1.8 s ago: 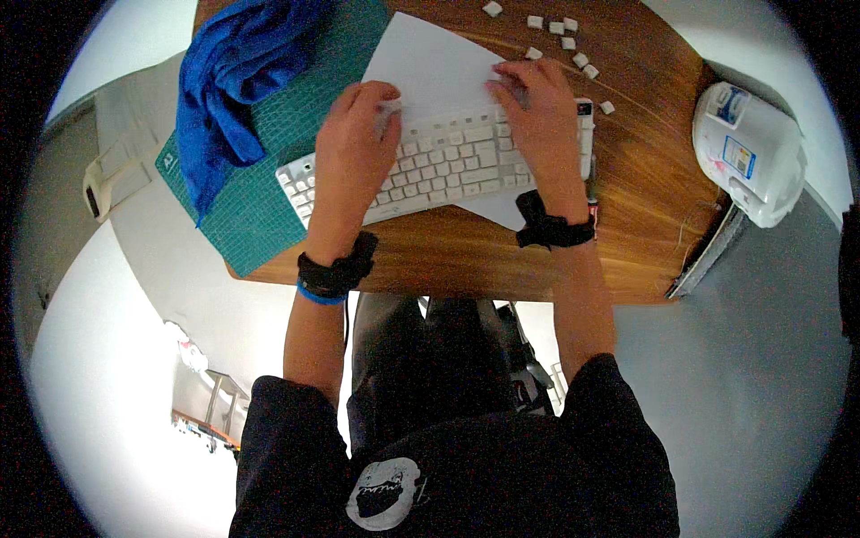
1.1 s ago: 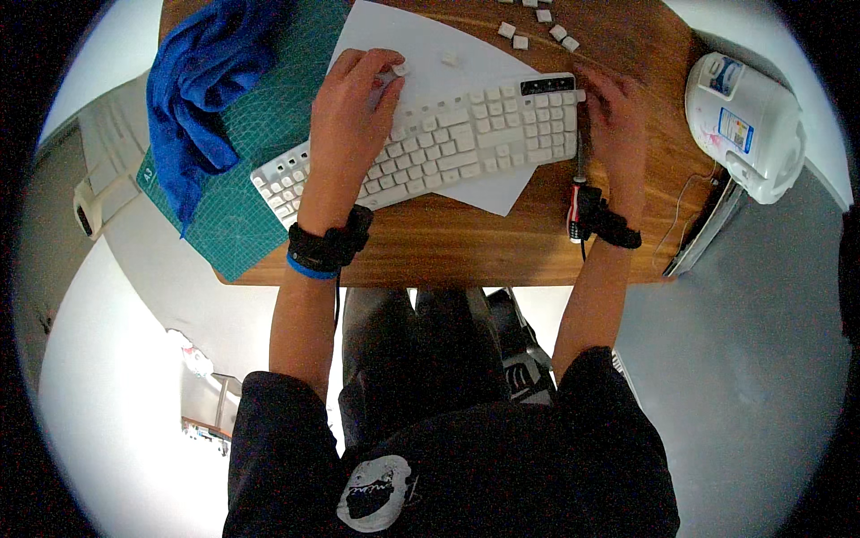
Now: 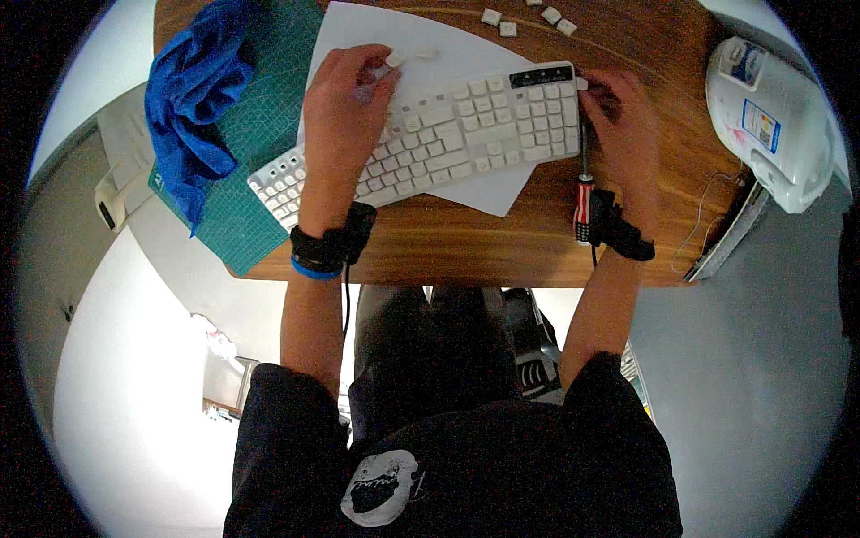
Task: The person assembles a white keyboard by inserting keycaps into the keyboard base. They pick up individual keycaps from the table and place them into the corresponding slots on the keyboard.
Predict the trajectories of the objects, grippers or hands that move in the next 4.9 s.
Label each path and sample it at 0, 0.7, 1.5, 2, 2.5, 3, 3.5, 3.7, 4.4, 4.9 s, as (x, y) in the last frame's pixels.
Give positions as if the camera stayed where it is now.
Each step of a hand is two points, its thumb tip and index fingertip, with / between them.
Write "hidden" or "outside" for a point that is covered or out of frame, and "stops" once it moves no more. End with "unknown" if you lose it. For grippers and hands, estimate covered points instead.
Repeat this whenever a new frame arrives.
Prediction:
white keycap: (580, 83) (559, 92) (520, 90) (468, 72) (538, 85) (527, 100) (520, 96) (517, 94) (421, 107) (450, 66)
left hand: (395, 76)/(385, 52) (402, 98)/(390, 73) (387, 94)/(370, 74) (400, 81)/(391, 57) (400, 83)/(382, 64) (471, 108)/(455, 76) (460, 99)/(449, 72) (402, 102)/(385, 80) (405, 131)/(386, 97) (401, 82)/(403, 63)
right hand: (588, 94)/(591, 74) (562, 108)/(565, 86) (526, 103)/(526, 83) (479, 86)/(489, 63) (541, 102)/(548, 81) (546, 116)/(540, 94) (533, 115)/(527, 95) (525, 111)/(525, 93) (437, 118)/(433, 103) (468, 58)/(464, 35)

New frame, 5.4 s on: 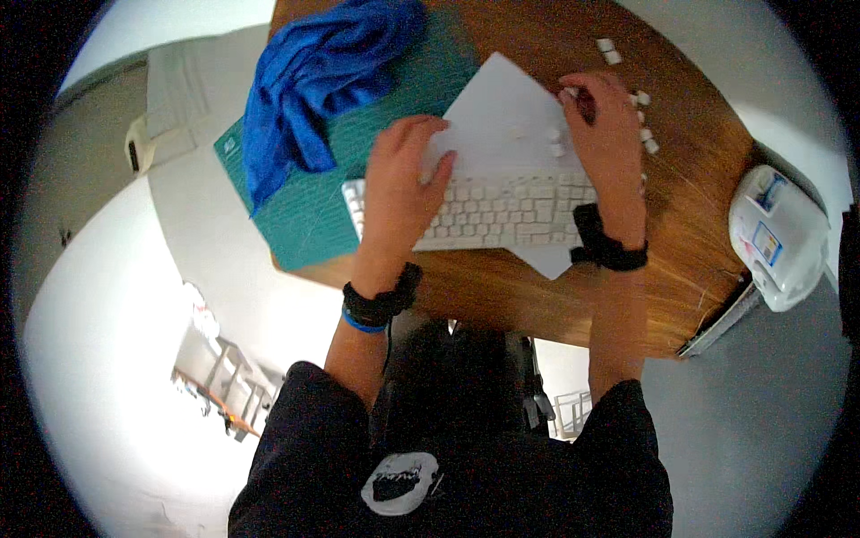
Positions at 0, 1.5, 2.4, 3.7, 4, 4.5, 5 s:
white keycap: (571, 93) (379, 188) hidden hidden hidden hidden hidden
white keycap: (605, 44) (605, 44) (605, 44) (415, 140) stops
left hand: (451, 161)/(448, 130) (388, 190)/(384, 179) (396, 155)/(394, 138) (406, 155)/(404, 126) (415, 150)/(408, 124) stops
right hand: (564, 101)/(567, 86) (395, 199)/(397, 190) (603, 123)/(635, 106) (426, 153)/(428, 142) (434, 149)/(430, 138) (425, 145)/(424, 140) (423, 151)/(432, 142)

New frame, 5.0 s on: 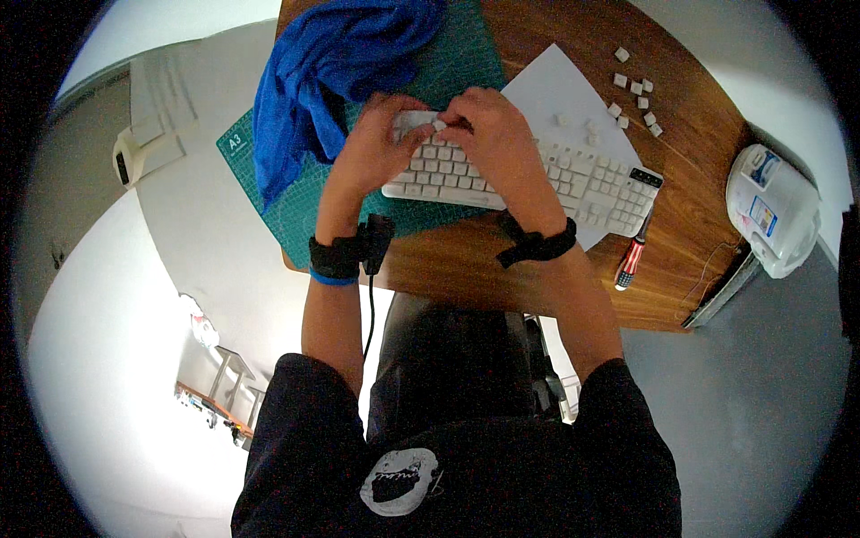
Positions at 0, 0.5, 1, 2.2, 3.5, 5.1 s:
white keycap: (622, 54) (622, 54) (622, 54) (560, 78) hidden (448, 127)
right hand: (441, 135)/(449, 126) (438, 138)/(456, 123) (436, 138)/(453, 124) (551, 89)/(562, 73) (570, 108)/(588, 89) (456, 134)/(456, 131)

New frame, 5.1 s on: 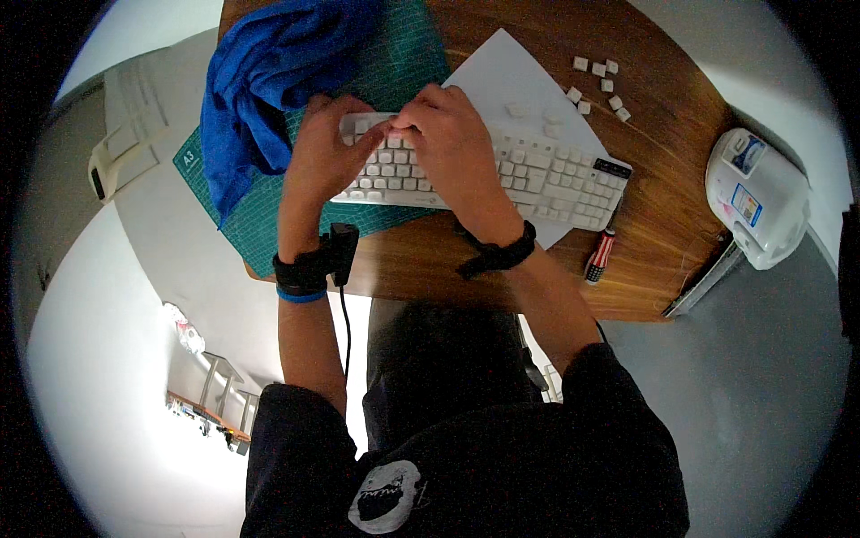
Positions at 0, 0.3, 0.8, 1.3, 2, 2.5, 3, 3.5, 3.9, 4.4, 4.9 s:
white keycap: (580, 63) (580, 63) (567, 66) (428, 123) (423, 121) (418, 123) (420, 122) hidden hidden hidden hidden
white keycap: (611, 66) (611, 66) (611, 66) (611, 66) (611, 66) (611, 66) (611, 66) (611, 66) (611, 66) (567, 78) (582, 89)
white keycap: (607, 85) (607, 85) (607, 85) (607, 85) (607, 85) (607, 85) (607, 85) (607, 85) (607, 85) (573, 89) (580, 98)
white keycap: (574, 94) (574, 94) (574, 94) (574, 94) (574, 94) (574, 94) (574, 94) (574, 94) (574, 94) (553, 73) (547, 77)
white keycap: (583, 108) (583, 108) (583, 108) (583, 108) (583, 108) (583, 108) (583, 108) (583, 108) (581, 104) (566, 95) (552, 85)
left hand: (381, 130)/(365, 113) (381, 132)/(363, 116) (397, 134)/(381, 108) (406, 139)/(391, 111) (418, 129)/(406, 110) (414, 125)/(401, 105) (417, 126)/(406, 109) (411, 124)/(396, 108) (414, 138)/(402, 112) (411, 136)/(402, 113) (409, 133)/(397, 114)
right hand: (401, 132)/(402, 129) (489, 85)/(505, 67) (563, 67)/(573, 55) (434, 135)/(439, 115) (424, 137)/(431, 126) (424, 135)/(427, 127) (421, 135)/(428, 124) (466, 127)/(470, 103) (586, 105)/(620, 91) (551, 80)/(558, 57) (583, 89)/(592, 67)

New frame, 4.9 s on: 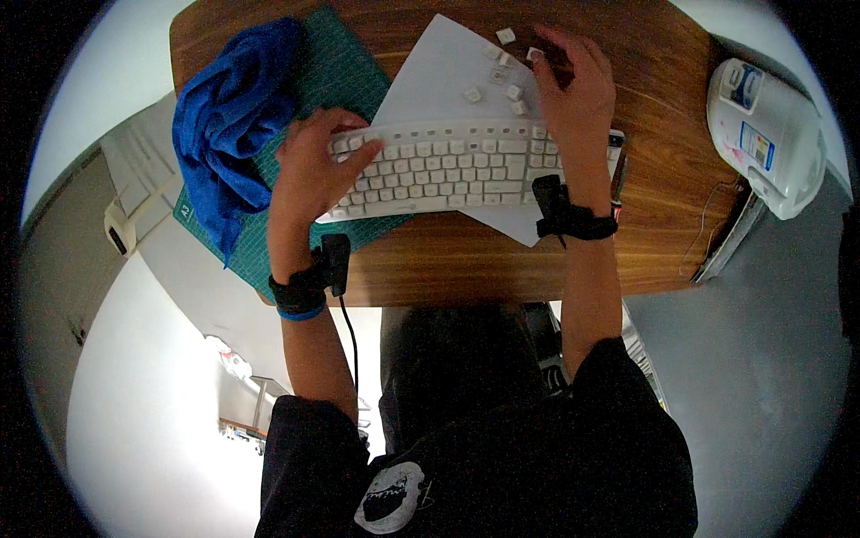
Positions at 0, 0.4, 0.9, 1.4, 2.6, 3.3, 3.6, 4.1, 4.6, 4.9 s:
white keycap: (515, 91) (515, 91) (515, 91) (515, 91) (515, 91) (511, 93) (513, 93) (463, 107) (400, 135) (400, 132)
left hand: (371, 145)/(356, 128) (368, 147)/(354, 130) (369, 147)/(356, 132) (368, 147)/(355, 134) (369, 147)/(359, 127) (367, 147)/(357, 129) (371, 146)/(359, 126) (375, 146)/(361, 125) (380, 145)/(359, 125) (388, 139)/(363, 122)
right hand: (538, 54)/(541, 27) (548, 59)/(555, 41) (531, 81)/(556, 65) (509, 81)/(519, 63) (575, 82)/(576, 61) (522, 110)/(515, 92) (519, 109)/(520, 84) (464, 122)/(463, 99) (406, 149)/(407, 133) (408, 144)/(407, 130)

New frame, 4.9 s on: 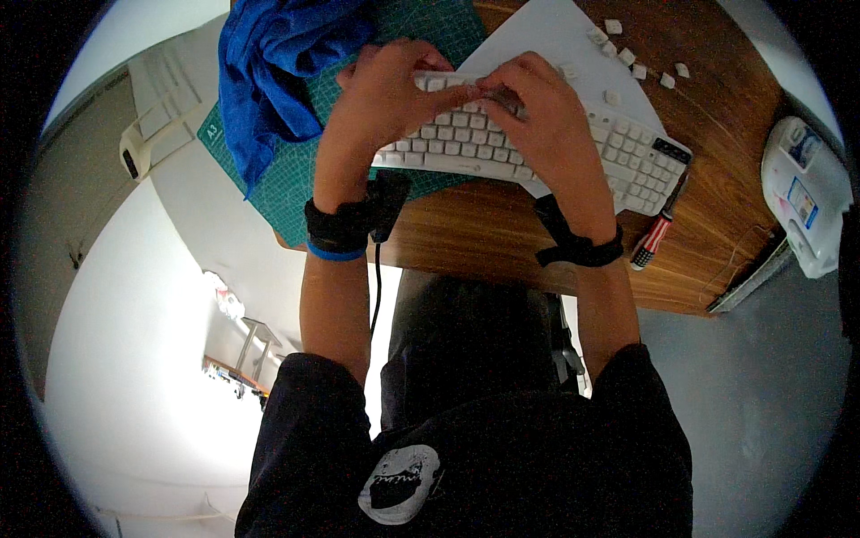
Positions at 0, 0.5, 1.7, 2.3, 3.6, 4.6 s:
white keycap: (568, 71) hidden (510, 87) stops
left hand: (460, 94)/(435, 71) (466, 94)/(433, 68) (483, 96)/(478, 62) (490, 92)/(472, 59) (486, 91)/(468, 65) (454, 58)/(473, 60)
right hand: (485, 103)/(487, 88) (483, 95)/(483, 86) (517, 101)/(517, 79) stops

